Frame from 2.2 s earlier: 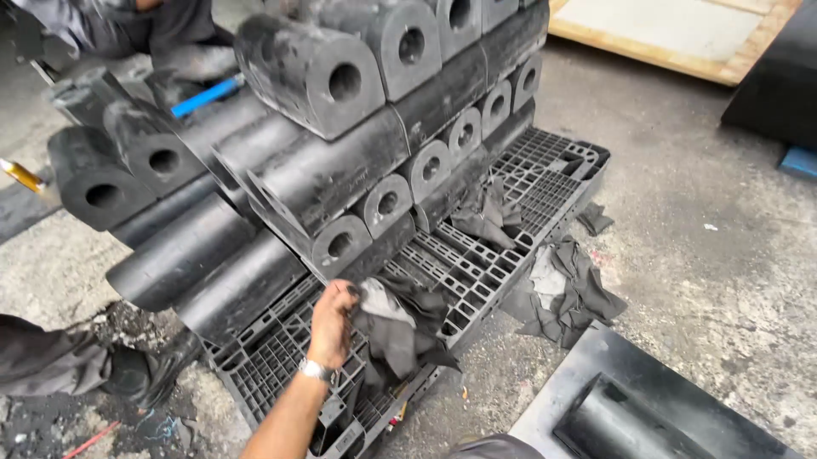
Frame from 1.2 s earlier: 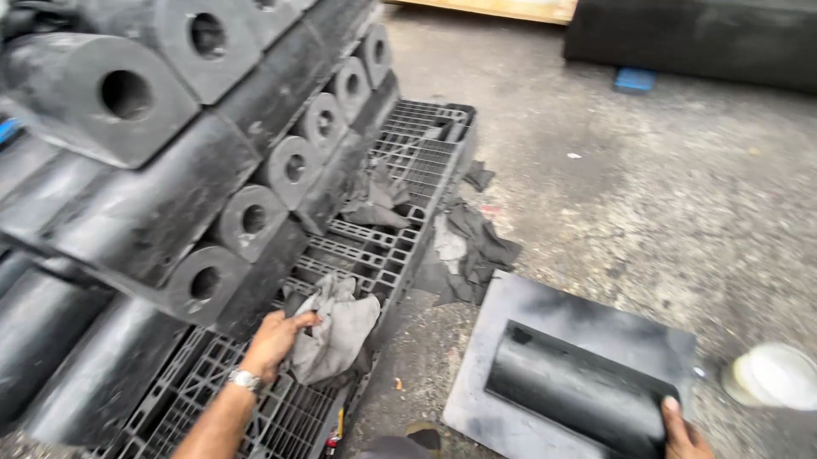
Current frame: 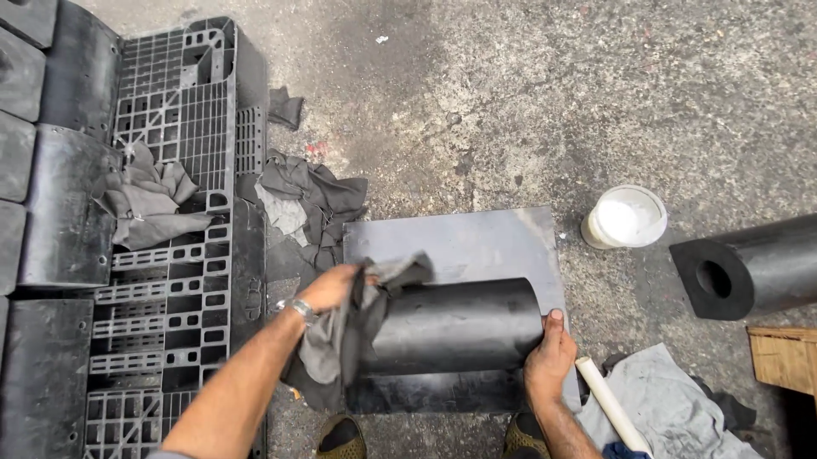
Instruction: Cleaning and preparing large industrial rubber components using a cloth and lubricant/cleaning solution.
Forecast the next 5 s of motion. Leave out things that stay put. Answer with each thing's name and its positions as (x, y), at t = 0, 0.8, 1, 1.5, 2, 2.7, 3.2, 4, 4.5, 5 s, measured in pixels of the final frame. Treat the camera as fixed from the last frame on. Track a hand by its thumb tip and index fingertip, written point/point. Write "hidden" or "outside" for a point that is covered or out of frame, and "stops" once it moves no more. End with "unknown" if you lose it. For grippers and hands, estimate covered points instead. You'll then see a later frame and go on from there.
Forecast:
black D-shaped rubber fender: (449, 326) (444, 319) (413, 311) (446, 291) (454, 290) (422, 260) (496, 301) (470, 250) (495, 288) (496, 263)
dark and light grey rag bundle: (351, 325) (395, 309) (448, 335) (298, 286) (311, 336) (359, 325) (397, 215) (439, 322) (319, 224) outside
left hand: (377, 279)/(381, 271) (435, 336)/(432, 296) (503, 364)/(501, 319) (397, 284)/(390, 257) (377, 327)/(382, 301) (441, 332)/(440, 297) (479, 230)/(464, 199) (461, 362)/(459, 328) (365, 193)/(353, 186) (240, 334)/(221, 307)
right hand: (558, 315)/(533, 333) (513, 302)/(512, 324) (529, 314)/(519, 313) (514, 294)/(511, 288) (507, 361)/(509, 323) (508, 349)/(520, 328) (544, 317)/(541, 337) (552, 349)/(531, 340) (577, 341)/(542, 332) (522, 333)/(532, 323)

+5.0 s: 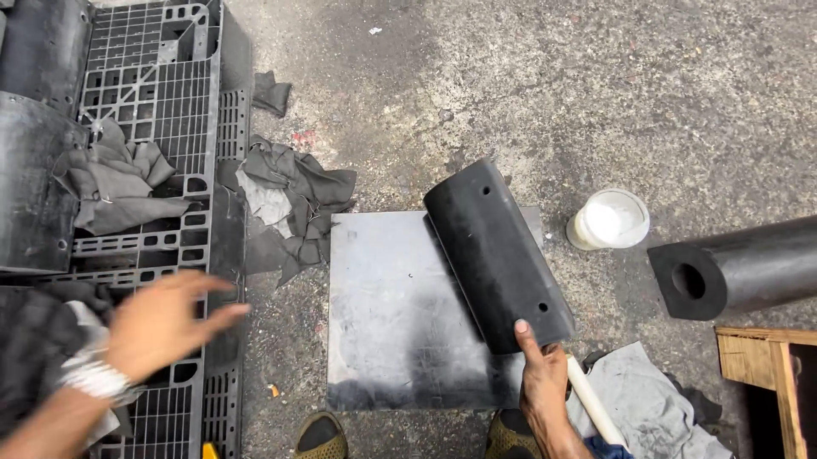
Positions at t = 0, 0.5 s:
black D-shaped rubber fender: (498, 258) (444, 332)
left hand: (241, 317)/(219, 289) (366, 248)/(368, 260)
right hand: (522, 326)/(529, 317) (553, 390)/(539, 356)

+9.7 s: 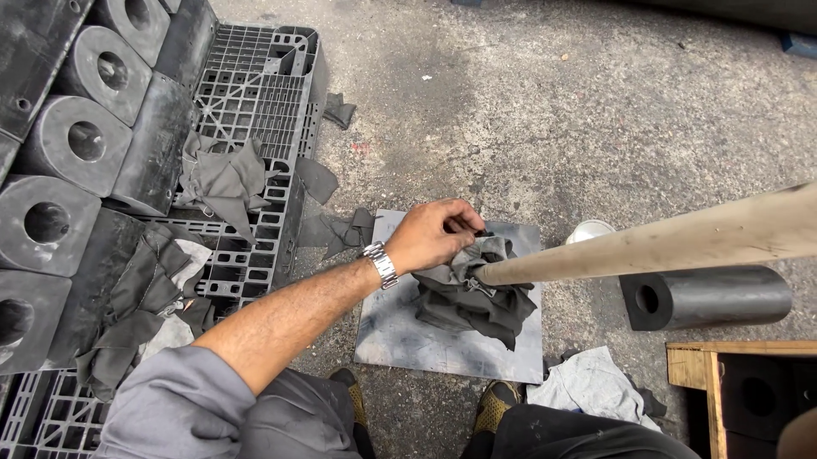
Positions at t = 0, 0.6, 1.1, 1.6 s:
black D-shaped rubber fender: (453, 319) (459, 323) (470, 316) (483, 302)
dark grey rag with pale patch: (472, 287) (496, 319) (513, 313) hidden
white rod: hidden (626, 225) (618, 253) (656, 234)
left hand: (474, 246)/(481, 232) (548, 304)/(539, 263) (536, 308)/(524, 278) (503, 320)/(509, 248)

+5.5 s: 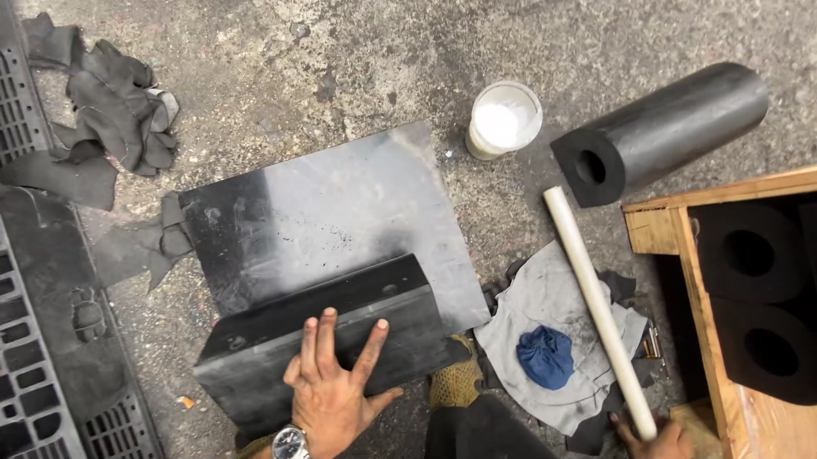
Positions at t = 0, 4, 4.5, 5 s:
black D-shaped rubber fender: (325, 347) hidden hidden (413, 420)
grey rag: hidden (338, 121) outside (8, 297)
white rod: (600, 312) (601, 289) stops
left hand: (398, 399)/(384, 330) (360, 143)/(365, 131) outside (331, 405)/(332, 410)

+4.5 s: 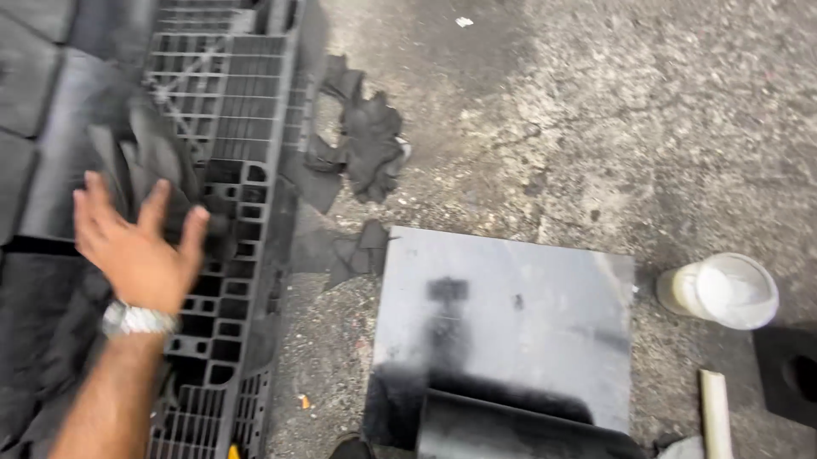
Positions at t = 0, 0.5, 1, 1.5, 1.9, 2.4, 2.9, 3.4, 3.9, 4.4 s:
black D-shaped rubber fender: hidden outside (500, 383) (531, 397) (530, 374) (543, 376) stops
grey rag: (153, 166) (184, 235) stops
left hand: (211, 218)/(187, 196) (417, 429)/(410, 435) outside/(427, 418) outside/(499, 443) (426, 396)/(407, 356) (396, 391)/(383, 364) outside outside (677, 440)/(659, 437) outside/(485, 431)

